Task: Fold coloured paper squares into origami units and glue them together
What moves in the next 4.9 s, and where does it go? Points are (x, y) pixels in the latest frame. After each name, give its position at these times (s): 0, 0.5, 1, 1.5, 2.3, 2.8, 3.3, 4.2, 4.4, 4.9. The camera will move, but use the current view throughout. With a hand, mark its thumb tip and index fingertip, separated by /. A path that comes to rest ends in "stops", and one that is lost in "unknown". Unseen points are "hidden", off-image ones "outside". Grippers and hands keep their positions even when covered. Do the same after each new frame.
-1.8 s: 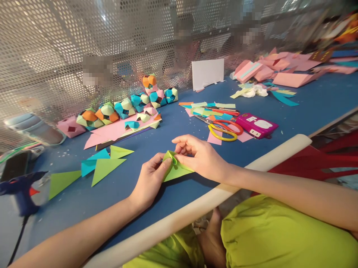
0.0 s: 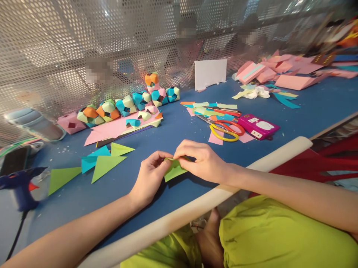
green origami paper: (174, 169) (175, 172) (174, 169) (177, 169) (178, 169) (177, 172) (176, 169) (175, 171) (175, 160) (173, 158)
left hand: (173, 159)/(173, 160) (172, 159)/(173, 159) (176, 161)/(171, 158) (178, 164)/(174, 159) (176, 166)/(174, 161) (171, 169)/(174, 164) (174, 163)/(176, 166) (174, 162)/(172, 164) (172, 156)/(167, 159) (173, 157)/(169, 156)
right hand: (181, 157)/(175, 162) (182, 161)/(176, 168) (178, 164)/(173, 165) (179, 159)/(176, 162) (179, 161)/(176, 164) (176, 166)/(172, 166) (178, 160)/(171, 159) (178, 159)/(168, 151) (176, 157)/(172, 140) (178, 157)/(175, 151)

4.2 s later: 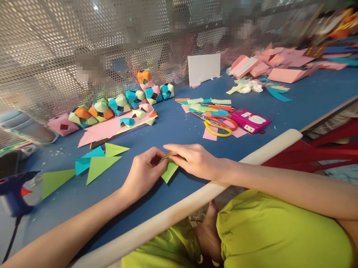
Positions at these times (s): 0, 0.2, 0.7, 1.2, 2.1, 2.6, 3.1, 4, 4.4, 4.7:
green origami paper: (169, 169) (169, 157) (167, 155) (168, 161) (168, 163) (168, 164) (169, 165) (166, 163) (170, 162) (166, 162)
left hand: (168, 159)/(166, 162) (166, 154)/(161, 157) (167, 155)/(163, 154) (168, 157)/(164, 157) (166, 155)/(160, 160) (166, 156)/(161, 161) (166, 157)/(162, 161) (164, 157)/(160, 162) stops
right hand: (172, 157)/(162, 150) (169, 155)/(165, 138) (172, 155)/(168, 149) (174, 156)/(164, 158) (173, 154)/(170, 159) (172, 158)/(170, 161) (170, 157)/(168, 156) (172, 159)/(170, 161) (169, 154)/(168, 157) (169, 155)/(165, 151)

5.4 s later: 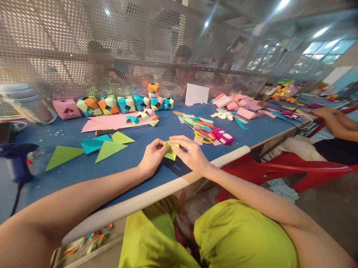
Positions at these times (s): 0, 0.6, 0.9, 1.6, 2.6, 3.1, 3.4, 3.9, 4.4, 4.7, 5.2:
green origami paper: (171, 151) (172, 154) (172, 152) (176, 155) (176, 154) (177, 155) (177, 155) (177, 154) (173, 149) (172, 149) (169, 148)
left hand: (171, 146)/(166, 148) (173, 147)/(169, 149) (173, 147)/(168, 149) (179, 151)/(172, 152) (177, 148)/(172, 152) (177, 148)/(175, 152) (176, 150)/(173, 153) (176, 151)/(172, 154) (174, 148)/(167, 151) (176, 146)/(170, 148) (174, 144)/(169, 148)
right hand: (175, 145)/(168, 144) (171, 146)/(172, 148) (172, 146)/(171, 148) (178, 149)/(176, 153) (177, 149)/(178, 155) (177, 149)/(176, 153) (177, 152)/(178, 156) (176, 148)/(175, 153) (175, 146)/(174, 147) (173, 145)/(172, 146) (174, 143)/(171, 146)

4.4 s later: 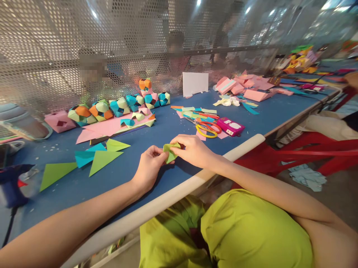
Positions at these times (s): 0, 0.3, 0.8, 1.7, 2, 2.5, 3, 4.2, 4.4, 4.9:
left hand: (170, 152)/(164, 155) (171, 150)/(167, 152) (169, 147)/(165, 152) (172, 152)/(168, 156) (172, 151)/(169, 157) (172, 150)/(166, 157) (170, 150)/(165, 156) (169, 152)/(171, 153) stops
right hand: (172, 148)/(171, 150) (170, 148)/(169, 150) (169, 146)/(166, 149) (167, 151)/(167, 150) (169, 150)/(168, 152) (170, 149)/(168, 153) (173, 133)/(167, 145) (168, 149)/(169, 149) stops

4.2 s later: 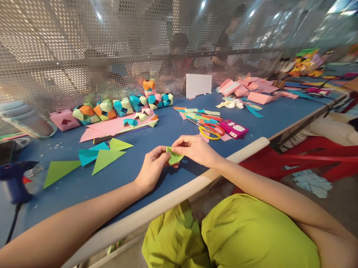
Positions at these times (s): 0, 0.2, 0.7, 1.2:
left hand: (172, 153)/(174, 154) (173, 153)/(172, 153) (171, 149)/(172, 153) (168, 147)/(169, 152)

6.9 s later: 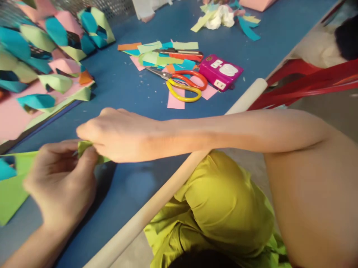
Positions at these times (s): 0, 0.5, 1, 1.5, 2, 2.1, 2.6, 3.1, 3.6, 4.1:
green origami paper: (91, 151) (100, 149) (103, 148) (104, 147) (106, 151) (106, 151) (103, 148) (99, 152) (100, 154) (103, 157)
left hand: (95, 147)/(85, 146) (98, 144)/(92, 150) (90, 143)/(101, 139) (96, 142)/(104, 140) (95, 145)/(102, 147) (94, 144)/(103, 144) (92, 146)/(96, 142) (97, 146)/(96, 148) (99, 147)/(95, 153) (104, 151)/(100, 155)
right hand: (100, 143)/(100, 151) (111, 142)/(115, 150) (98, 138)/(110, 147) (101, 134)/(112, 145) (101, 139)/(107, 149) (102, 140)/(107, 150) (109, 141)/(111, 145) (99, 146)/(106, 151) (96, 143)/(94, 150) (94, 148)/(99, 154)

